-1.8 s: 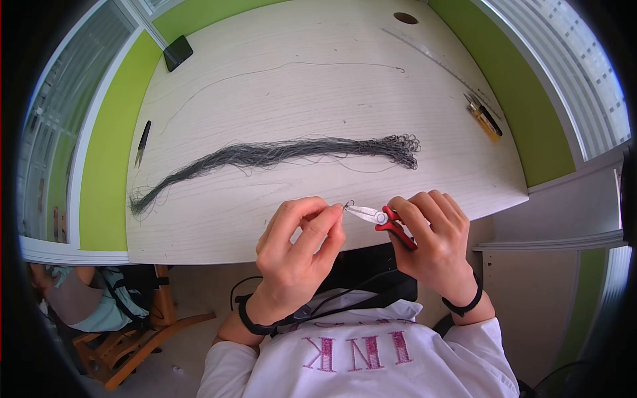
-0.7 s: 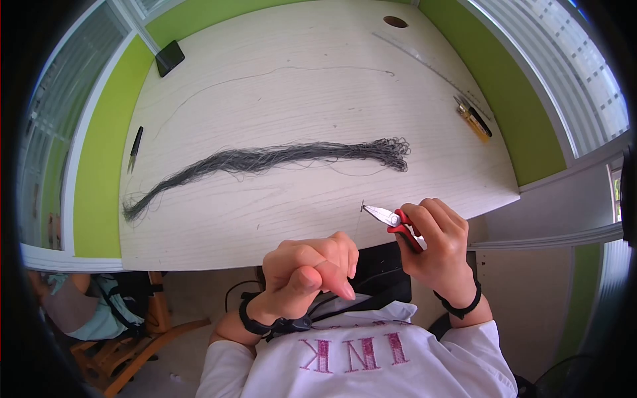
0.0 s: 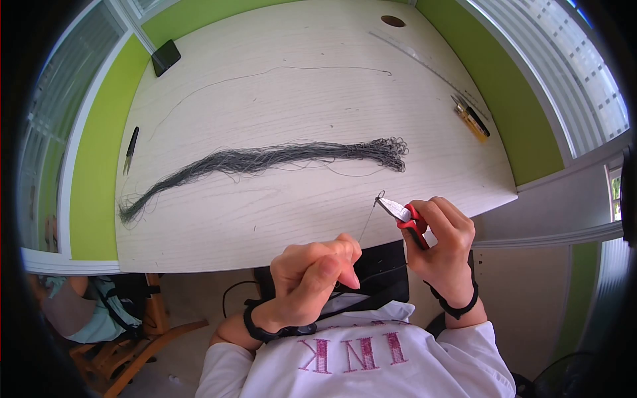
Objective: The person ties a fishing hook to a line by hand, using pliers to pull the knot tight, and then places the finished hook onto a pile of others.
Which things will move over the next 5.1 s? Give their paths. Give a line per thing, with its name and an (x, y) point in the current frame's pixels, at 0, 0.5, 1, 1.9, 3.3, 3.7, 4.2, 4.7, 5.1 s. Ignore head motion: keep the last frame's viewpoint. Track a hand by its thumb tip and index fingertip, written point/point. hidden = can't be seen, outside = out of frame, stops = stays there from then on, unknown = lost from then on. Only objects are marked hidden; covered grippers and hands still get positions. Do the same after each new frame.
red-handled pliers: (406, 216) (405, 216) (398, 227) (402, 223) (421, 210) (406, 226) (406, 219) (402, 222) (432, 165)
fishing hook with line: (378, 197) (377, 198) (369, 206) (362, 203) (395, 188) (377, 207) (377, 202) (374, 202) (398, 143)
left hand: (325, 260)/(340, 285) (320, 255)/(343, 273) (352, 216)/(357, 198) (355, 216)/(355, 214) (377, 268)/(368, 271) (360, 294)/(352, 297) (345, 253)/(336, 283) (343, 254)/(331, 281) (281, 221)/(299, 200)
right hand: (410, 228)/(413, 211) (405, 229)/(408, 214) (393, 249)/(398, 237) (411, 235)/(413, 220) (414, 226)/(423, 216) (403, 242)/(409, 228) (402, 232)/(409, 220) (398, 234)/(404, 223) (435, 185)/(443, 176)

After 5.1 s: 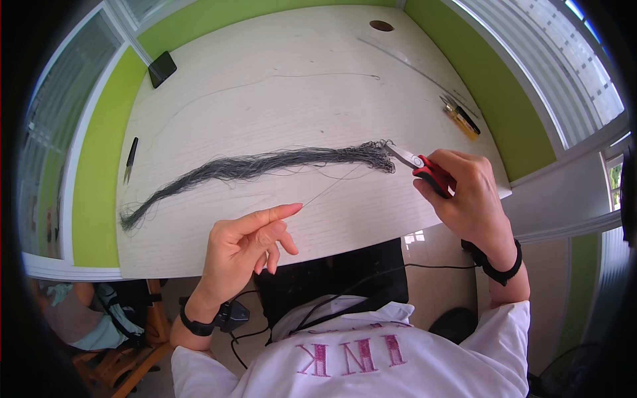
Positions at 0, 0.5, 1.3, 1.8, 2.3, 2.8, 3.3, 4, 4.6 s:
red-handled pliers: (419, 164) (400, 82) (397, 82) (405, 74) (391, 78) (392, 73) (407, 137) (416, 131) (412, 171)
fishing hook with line: (385, 144) (377, 74) (376, 77) (379, 78) (369, 76) (374, 74) stops
fishing hook with line: hidden hidden hidden hidden hidden hidden hidden (383, 136) (369, 177)
left hand: (274, 222)/(291, 202) (161, 122)/(168, 125) (172, 108)/(172, 110) (172, 108)/(172, 109) (171, 106)/(171, 105) (167, 115)/(169, 109) (271, 169)/(275, 160) (297, 171)/(302, 163) (344, 195)/(356, 184)
right hand: (423, 183)/(431, 174) (410, 102)/(414, 93) (404, 99)/(413, 90) (414, 91)/(418, 84) (409, 89)/(408, 86) (408, 88)/(411, 80) (433, 144)/(421, 132) (446, 129)/(430, 120) (424, 180)/(419, 166)

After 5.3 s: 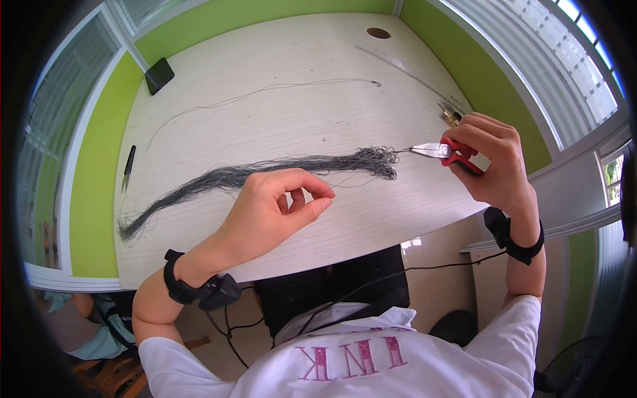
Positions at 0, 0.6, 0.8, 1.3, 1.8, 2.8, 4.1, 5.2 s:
red-handled pliers: (445, 150) (557, 103) (443, 162) (416, 182) (453, 182) (388, 236) (373, 232) (392, 219)
fishing hook with line: (404, 150) (558, 70) (408, 157) (375, 180) (415, 185) (345, 247) (333, 224) (355, 212)
left hand: (323, 208)/(327, 201) (162, 192)/(163, 186) (173, 200)/(175, 186) (231, 393)/outside (274, 259)/(286, 270) (328, 246)/(334, 246) (318, 232)/(322, 234) (327, 334)/(310, 366)
right hand: (449, 157)/(448, 141) (531, 108)/(536, 102) (444, 161)/(447, 151) (420, 176)/(416, 166) (446, 169)/(446, 153) (404, 212)/(399, 203) (391, 232)/(389, 218) (405, 223)/(406, 210)

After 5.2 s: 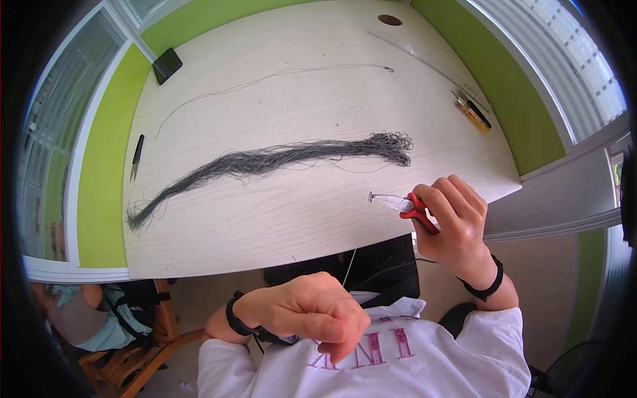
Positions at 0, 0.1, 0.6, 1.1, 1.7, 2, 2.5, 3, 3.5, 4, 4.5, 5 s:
red-handled pliers: (407, 206) (411, 201) (409, 194) (419, 183) (407, 184) (377, 189) (403, 182) (396, 187) (394, 194) (389, 210) stops
fishing hook with line: (370, 197) (376, 187) (372, 178) (386, 168) (378, 156) (373, 168) (365, 189) (358, 208) (355, 200) (348, 197) stops
left hand: (340, 324)/(320, 357) (307, 321)/(315, 358) (390, 330)/(377, 312) (366, 276)/(348, 311) (259, 145)/(269, 199) (265, 142)/(264, 194) (334, 199)/(337, 197) (353, 216)/(356, 204) (343, 204)/(345, 204) (338, 205)/(340, 206) stops
right hand: (420, 210)/(421, 197) (419, 208)/(423, 197) (422, 210)/(422, 198) (439, 194)/(437, 182) (396, 215)/(398, 198) (360, 231)/(361, 212) (386, 231)/(391, 215) (391, 238)/(382, 218) (401, 232)/(390, 207) (409, 222)/(409, 207) (407, 221)/(407, 208) (405, 223)/(409, 213)

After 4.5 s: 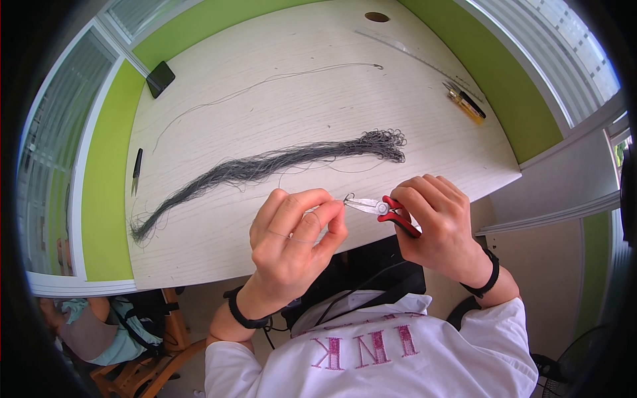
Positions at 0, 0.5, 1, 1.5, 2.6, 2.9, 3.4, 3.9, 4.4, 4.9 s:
red-handled pliers: (383, 208) (385, 210) (387, 208) (388, 206) (407, 64) (401, 65) (404, 64) (409, 83) (402, 127) (421, 130)
fishing hook with line: (348, 198) (349, 199) (351, 197) (354, 194) (385, 62) (383, 66) (384, 67) (377, 66) stops
left hand: (331, 208)/(335, 206) (333, 209)/(332, 207) (332, 230)/(314, 251) (337, 230)/(326, 247) (145, 123)/(149, 139) (156, 124)/(157, 130) (159, 127)/(157, 131) (158, 126)/(156, 130) (108, 109)/(116, 108) (139, 156)/(146, 170)
right hand: (405, 218)/(403, 205) (402, 219)/(404, 210) (400, 218)/(403, 209) (400, 218)/(401, 207) (422, 78)/(424, 79) (418, 80)/(418, 76) (422, 76)/(419, 70) (431, 95)/(424, 87) (429, 134)/(420, 126) (446, 135)/(433, 125)

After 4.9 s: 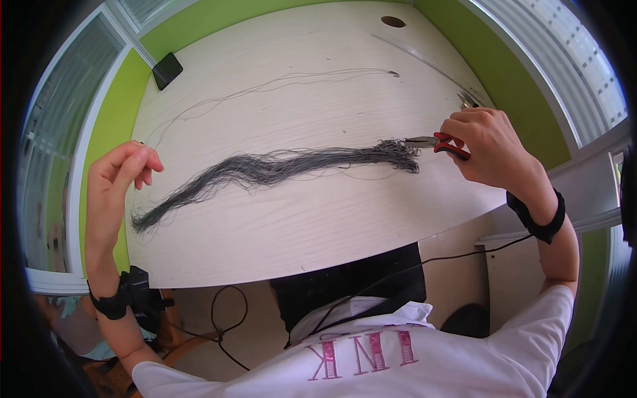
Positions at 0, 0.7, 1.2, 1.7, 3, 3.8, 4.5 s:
red-handled pliers: (437, 142) (418, 134) (415, 132) (442, 125) (439, 143) (459, 144) (449, 141)
fishing hook with line: hidden hidden hidden (412, 130) (411, 145) (422, 141) (419, 141)
left hand: (143, 153)/(150, 169) (287, 248)/(286, 250) (286, 236)/(285, 240) (271, 202)/(271, 184) (270, 211)/(264, 182) (269, 211)/(265, 182) unknown
right hand: (461, 149)/(450, 139) (446, 136)/(432, 130) (447, 134)/(437, 131) (471, 131)/(459, 124) (467, 150)/(456, 142) (473, 154)/(469, 145) (472, 151)/(468, 144)

